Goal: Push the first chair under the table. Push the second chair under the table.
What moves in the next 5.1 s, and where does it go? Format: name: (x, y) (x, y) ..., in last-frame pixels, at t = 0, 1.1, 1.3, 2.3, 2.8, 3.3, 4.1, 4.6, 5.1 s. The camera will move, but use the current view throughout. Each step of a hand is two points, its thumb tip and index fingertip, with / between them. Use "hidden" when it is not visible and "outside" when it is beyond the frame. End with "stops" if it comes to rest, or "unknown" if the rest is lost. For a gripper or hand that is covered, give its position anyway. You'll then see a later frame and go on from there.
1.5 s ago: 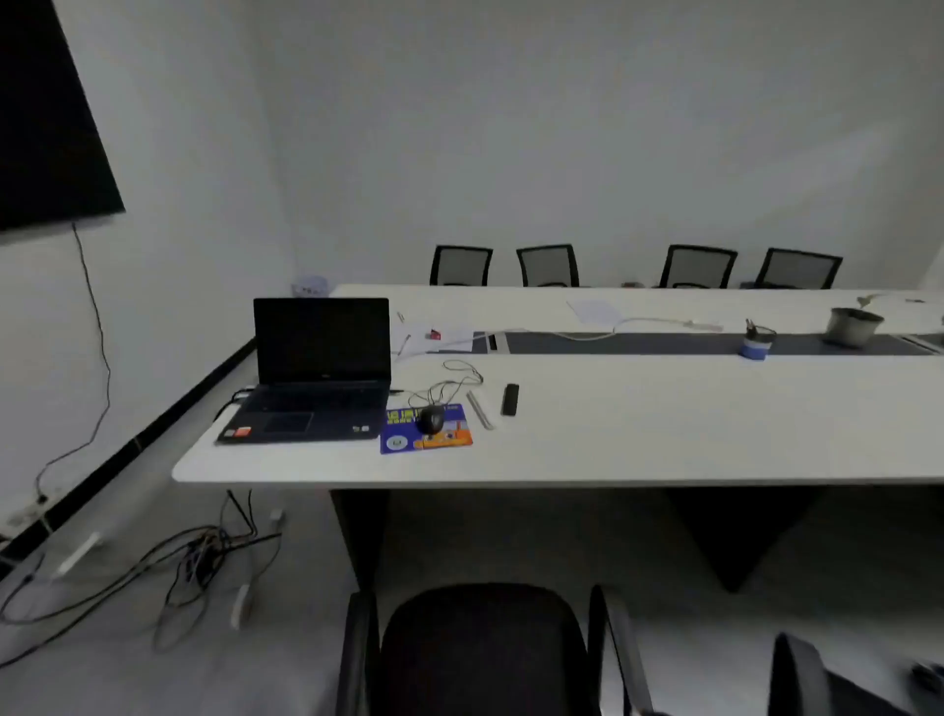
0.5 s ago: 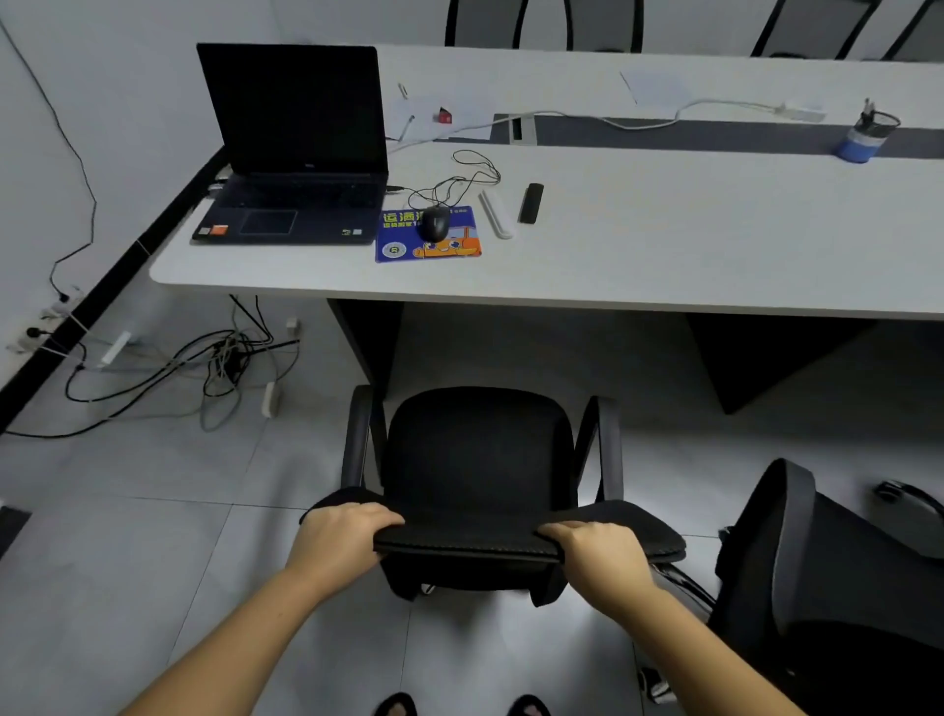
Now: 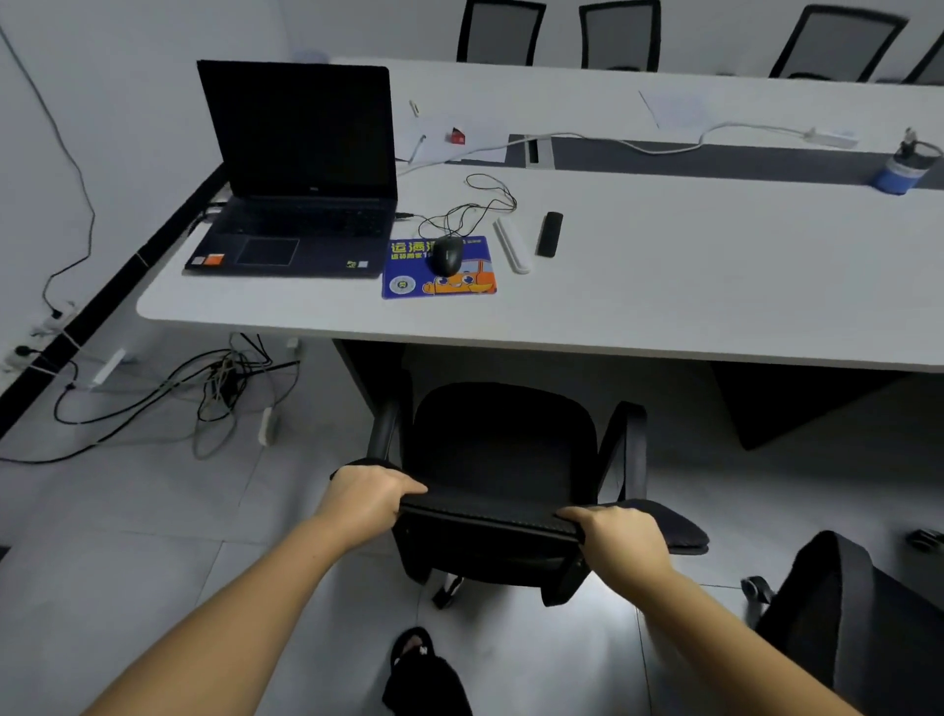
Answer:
black mesh office chair: (499, 495) (464, 403) (460, 404) (484, 405) stops
black mesh office chair: (858, 635) (858, 635) (858, 635) (858, 635) (858, 635) (858, 635) outside outside outside
left hand: (389, 501)/(421, 501) (376, 344)/(398, 347) (379, 342)/(398, 343) (381, 489)/(400, 443) outside outside outside outside outside
right hand: (581, 527)/(551, 499) (526, 355)/(506, 342) (523, 353)/(506, 343) (566, 614)/(600, 563) outside unknown

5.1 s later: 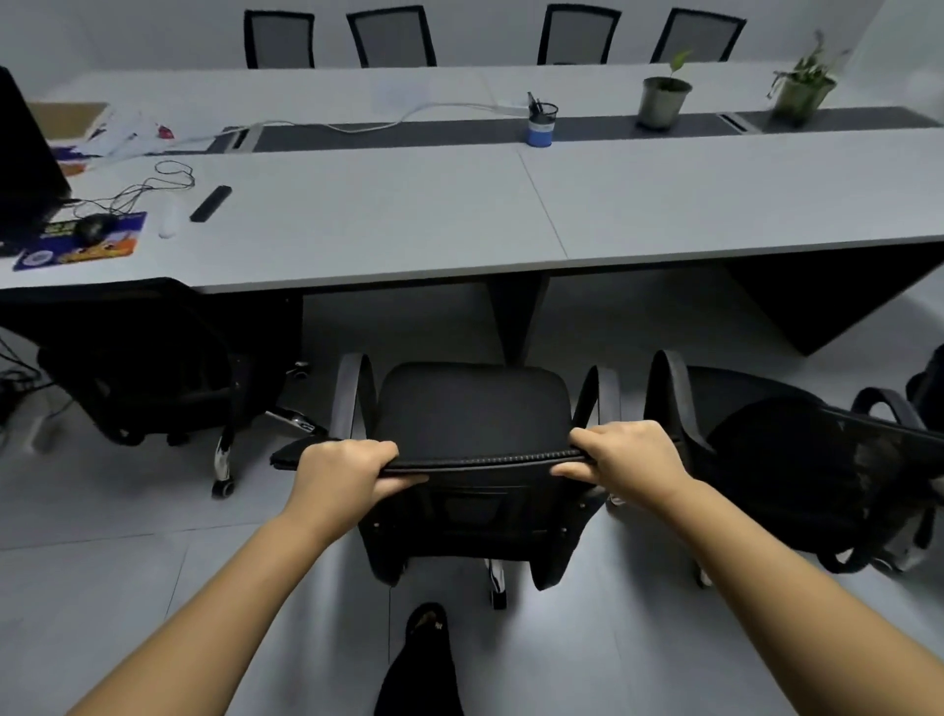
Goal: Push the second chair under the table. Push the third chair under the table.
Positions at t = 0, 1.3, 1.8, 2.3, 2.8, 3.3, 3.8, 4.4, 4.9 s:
black mesh office chair: (472, 469) (413, 342) (410, 321) (455, 313) stops
black mesh office chair: (789, 458) (789, 458) (789, 458) (789, 458) (789, 458) (789, 458) (789, 458) (789, 458) (743, 461)
left hand: (428, 459)/(374, 481) (367, 248)/(339, 242) (359, 237)/(331, 234) (370, 222)/(366, 197) (466, 308)/(471, 280) (673, 475)/(715, 446) (883, 536)/(932, 509) outside (865, 453)/(868, 433)
right hand: (548, 455)/(597, 457) (448, 245)/(480, 243) (438, 231)/(467, 226) (473, 222)/(488, 194) (613, 388)/(639, 365) (938, 648)/outside outside outside outside

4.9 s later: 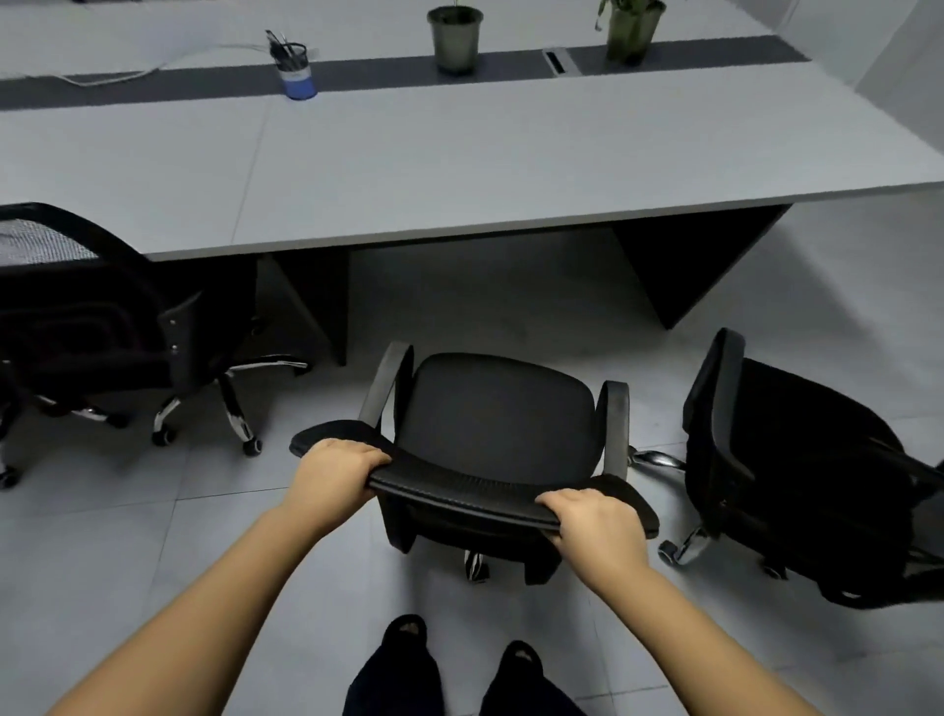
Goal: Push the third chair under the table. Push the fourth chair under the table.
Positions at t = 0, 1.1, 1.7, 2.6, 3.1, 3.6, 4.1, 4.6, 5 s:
black mesh office chair: (490, 461) (406, 347) (396, 316) (446, 300) stops
left hand: (367, 502)/(380, 478) (286, 321)/(302, 316) (302, 252)/(311, 257) (279, 245)/(271, 207) (264, 313)/(254, 257) (402, 373)/(408, 317) (680, 662)/(747, 634) outside outside
right hand: (554, 573)/(544, 528) (456, 337)/(437, 319) (429, 240)/(426, 241) (400, 222)/(403, 187) (419, 316)/(440, 274) (560, 464)/(602, 427) outside outside outside

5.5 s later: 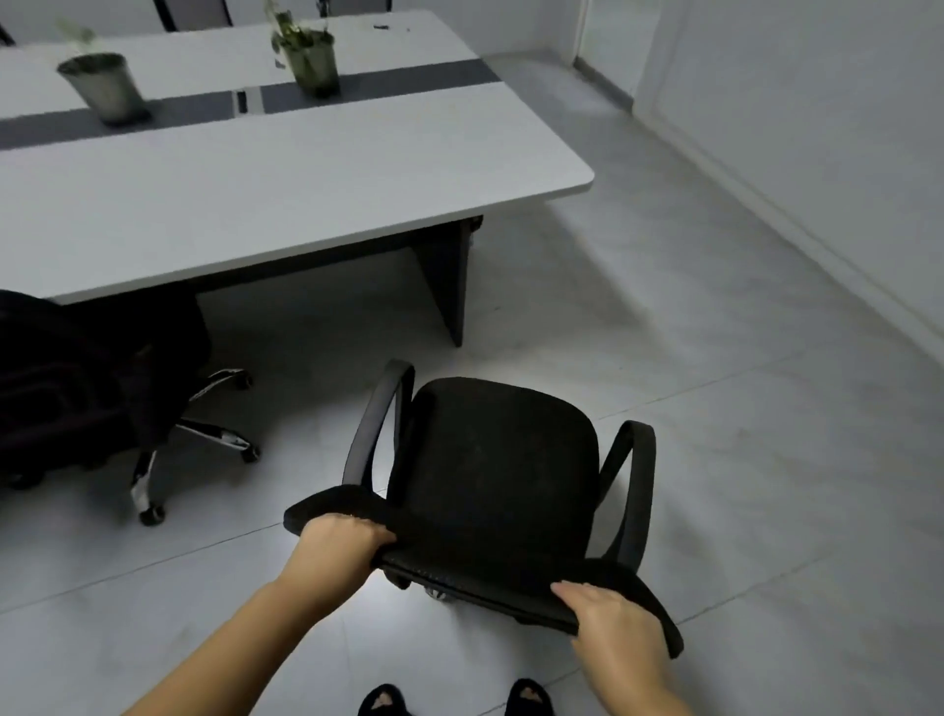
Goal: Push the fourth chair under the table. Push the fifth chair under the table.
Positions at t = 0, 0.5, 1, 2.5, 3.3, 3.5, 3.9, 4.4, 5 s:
black mesh office chair: (494, 502) (437, 478) (377, 424) (338, 353) (318, 340) (318, 340) (318, 340) (318, 340) hidden
left hand: (363, 610)/(378, 580) (362, 553)/(373, 533) (279, 445)/(279, 437) (215, 260)/(226, 266) (237, 229)/(232, 187) (271, 223)/(271, 191) (419, 237)/(427, 194) (604, 221)/(628, 173) (711, 97)/(711, 80)
right hand: (575, 712)/(546, 635) (566, 533)/(531, 508) (433, 401)/(413, 391) (351, 242)/(333, 245) (365, 233)/(373, 195) (410, 248)/(431, 222) (557, 278)/(579, 240) (741, 279)/(768, 241) (802, 157)/(818, 131)

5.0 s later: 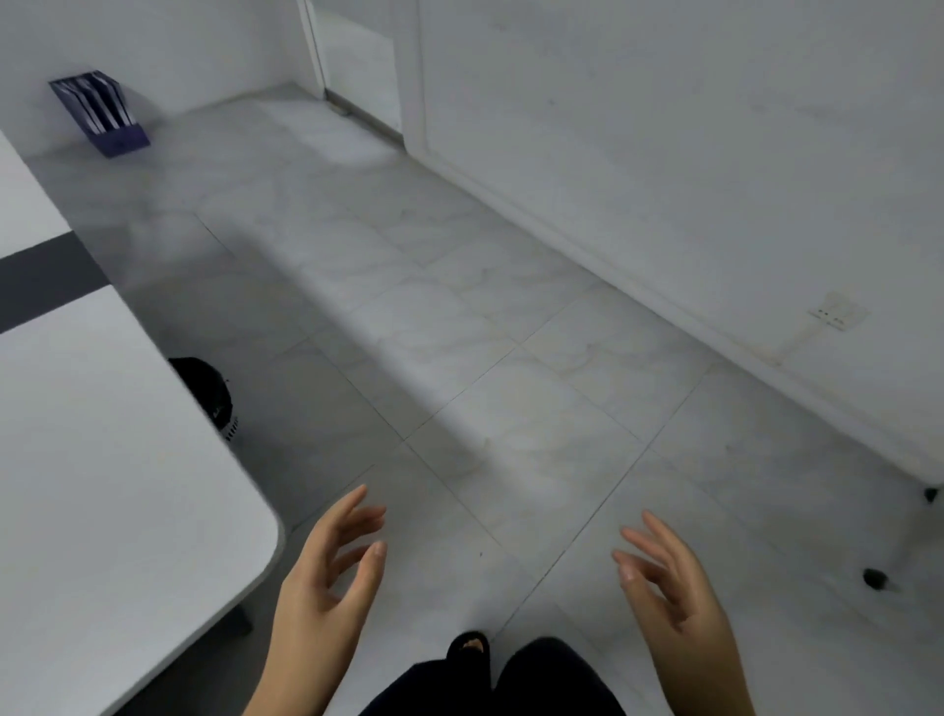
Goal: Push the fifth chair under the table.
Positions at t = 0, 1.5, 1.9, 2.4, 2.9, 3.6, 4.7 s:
left hand: (388, 553)/(378, 494) (279, 81)/(265, 53) (244, 27)/(229, 5) (132, 2)/outside outside outside outside
right hand: (620, 573)/(632, 522) (361, 37)/(364, 42) (301, 2)/outside outside outside outside outside

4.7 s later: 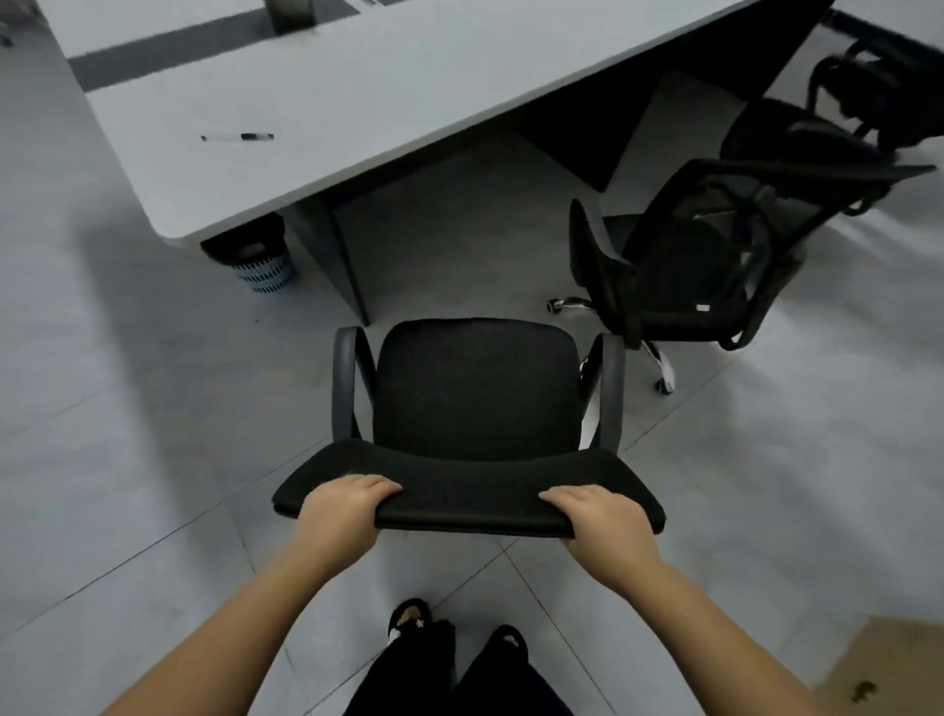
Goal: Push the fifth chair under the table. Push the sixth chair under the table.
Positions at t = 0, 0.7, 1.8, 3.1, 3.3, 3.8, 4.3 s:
black mesh office chair: (475, 428) (471, 348) (474, 241) (462, 196) stops
left hand: (372, 540)/(396, 504) (389, 381)/(418, 362) (457, 242)/(466, 221) (442, 147)/(441, 135) (445, 127)/(436, 110) (495, 144)/(485, 105) (545, 186)/(564, 128)
right hand: (559, 554)/(540, 510) (554, 366)/(527, 352) (580, 204)/(554, 194) (529, 114)/(507, 113) (506, 99)/(487, 71) (585, 118)/(573, 92) (687, 189)/(695, 151)

